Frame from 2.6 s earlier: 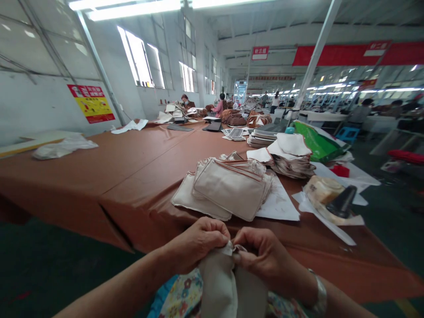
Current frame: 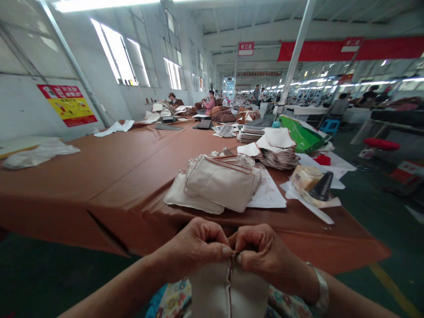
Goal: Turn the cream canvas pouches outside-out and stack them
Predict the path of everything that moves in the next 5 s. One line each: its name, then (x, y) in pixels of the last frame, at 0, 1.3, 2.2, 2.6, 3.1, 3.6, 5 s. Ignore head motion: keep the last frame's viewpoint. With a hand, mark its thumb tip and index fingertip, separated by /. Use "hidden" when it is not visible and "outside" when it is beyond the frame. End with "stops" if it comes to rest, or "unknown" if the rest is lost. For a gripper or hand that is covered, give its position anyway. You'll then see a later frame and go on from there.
cream canvas pouch with brown trim: (229, 288) (233, 290) (227, 290) (228, 286) (228, 286) (227, 286) (253, 233)
left hand: (232, 253)/(225, 258) (235, 255)/(229, 263) (227, 253)/(223, 261) (227, 250)/(222, 256) (230, 248)/(215, 249) (229, 245)/(218, 258) (173, 184)/(189, 187)
right hand: (239, 262)/(247, 265) (239, 261)/(241, 260) (233, 252)/(242, 267) (236, 246)/(242, 259) (231, 245)/(237, 256) (229, 246)/(239, 256) (263, 223)/(250, 216)

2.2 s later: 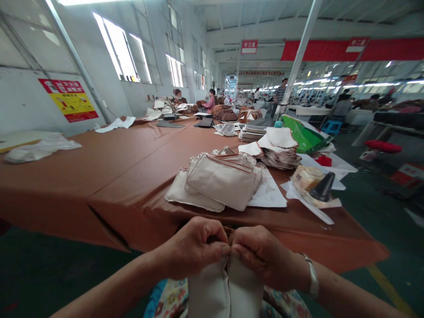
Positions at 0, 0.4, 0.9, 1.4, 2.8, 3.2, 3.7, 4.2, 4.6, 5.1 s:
cream canvas pouch with brown trim: (226, 286) (227, 282) (228, 282) (226, 282) (253, 231) (248, 232) (242, 129) (246, 145) stops
cream canvas pouch with brown trim: (221, 182) (221, 182) (221, 182) (221, 182) (221, 182) (221, 182) (221, 182) (218, 181) (216, 186) (176, 201)
left hand: (228, 250)/(224, 256) (229, 247)/(223, 252) (231, 244)/(217, 245) (231, 241)/(219, 254) (175, 180)/(191, 184) (197, 230)/(208, 217) unknown
right hand: (235, 248)/(244, 263) (238, 243)/(243, 255) (233, 242)/(239, 252) (231, 243)/(240, 252) (265, 221)/(252, 214) (264, 209)/(253, 210) (252, 123)/(251, 124) (246, 173)/(250, 169) (249, 172)/(247, 173) (239, 171)/(240, 169)

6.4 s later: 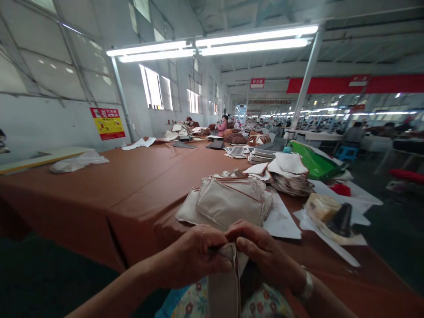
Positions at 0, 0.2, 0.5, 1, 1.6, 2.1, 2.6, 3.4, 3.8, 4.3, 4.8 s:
cream canvas pouch with brown trim: (225, 283) (226, 288) (223, 290) (227, 285) (236, 281) (235, 280) (236, 286) (234, 295) (243, 294) (241, 290) (242, 288)
left hand: (234, 270)/(216, 267) (240, 270)/(231, 264) (240, 269)/(228, 263) (237, 258)/(230, 263) (233, 251)/(230, 256) (240, 243)/(231, 254) (229, 253)/(229, 260) (242, 253)/(234, 267) (241, 261)/(236, 273) (250, 260)/(239, 270) (244, 255)/(230, 266)
right hand: (239, 244)/(230, 246) (242, 260)/(237, 256) (240, 256)/(232, 254) (246, 245)/(244, 250) (233, 242)/(240, 250) (239, 245)/(241, 247) (235, 251)/(239, 249) (248, 263)/(243, 274) (253, 244)/(254, 268) (249, 251)/(248, 266) (250, 250)/(257, 264)

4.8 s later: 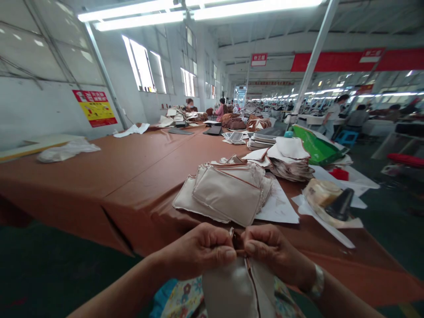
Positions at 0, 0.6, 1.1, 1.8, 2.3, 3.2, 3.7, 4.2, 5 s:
cream canvas pouch with brown trim: (237, 285) (208, 291) (219, 285) (238, 281) (241, 279) (242, 286) (244, 284) (241, 290) (242, 291)
left hand: (240, 256)/(224, 265) (253, 279)/(223, 272) (213, 282)/(213, 265) (246, 250)/(236, 246) (236, 248)/(238, 249) (235, 247)/(235, 255) (240, 242)/(233, 255) (241, 258)/(237, 265) (247, 262)/(241, 270)
right hand: (247, 247)/(254, 260) (255, 291)/(242, 275) (256, 262)/(247, 256) (243, 243)/(247, 244) (243, 240)/(246, 245) (238, 246)/(245, 247) (243, 247)/(246, 250) (244, 251)/(244, 255) (261, 252)/(256, 265)

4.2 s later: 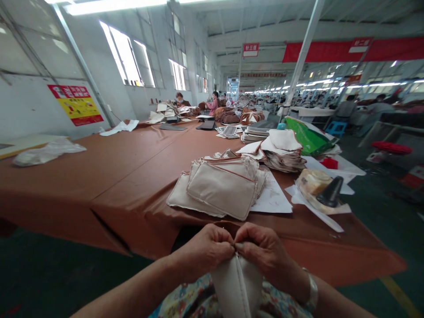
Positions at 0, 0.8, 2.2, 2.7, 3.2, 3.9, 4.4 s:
cream canvas pouch with brown trim: (237, 284) (237, 284) (219, 266) (224, 143) (249, 148) stops
cream canvas pouch with brown trim: (221, 189) (221, 189) (221, 189) (221, 189) (219, 187) (232, 225) (241, 260)
left hand: (235, 254)/(231, 261) (240, 259)/(234, 266) (221, 225)/(220, 235) unknown
right hand: (238, 247)/(238, 250) (255, 248)/(250, 260) (221, 267)/(218, 272) (244, 132)/(242, 134) (246, 184)/(250, 181) (234, 175)/(231, 172) (242, 227)/(230, 221)

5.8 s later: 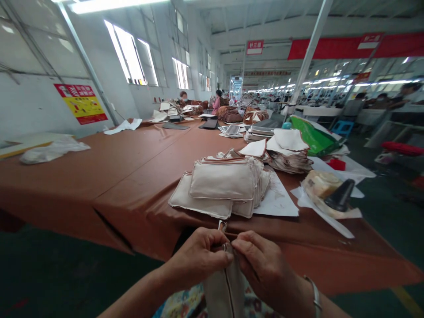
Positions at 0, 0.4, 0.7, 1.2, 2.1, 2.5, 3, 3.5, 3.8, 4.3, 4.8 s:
cream canvas pouch with brown trim: (224, 284) (230, 290) (227, 289) (236, 291) (235, 297) (236, 304) (235, 306) (234, 311) (235, 314) (243, 317) outside
left hand: (229, 260)/(233, 260) (231, 271)/(231, 274) (240, 277)/(230, 273) (227, 259)/(226, 262) (225, 261)/(226, 261) (232, 266)/(228, 264) (230, 269)/(231, 271) (234, 278)/(226, 281) (241, 271)/(227, 280) (240, 282)/(230, 296) (246, 291)/(235, 302)
right hand: (242, 256)/(230, 250) (253, 253)/(246, 261) (254, 242)/(243, 244) (240, 252)/(239, 266) (240, 264)/(245, 280) (236, 266)/(240, 275) (235, 266)/(238, 271) (242, 268)/(236, 270) (248, 278)/(241, 287) (252, 263)/(251, 284) (253, 280)/(250, 289)

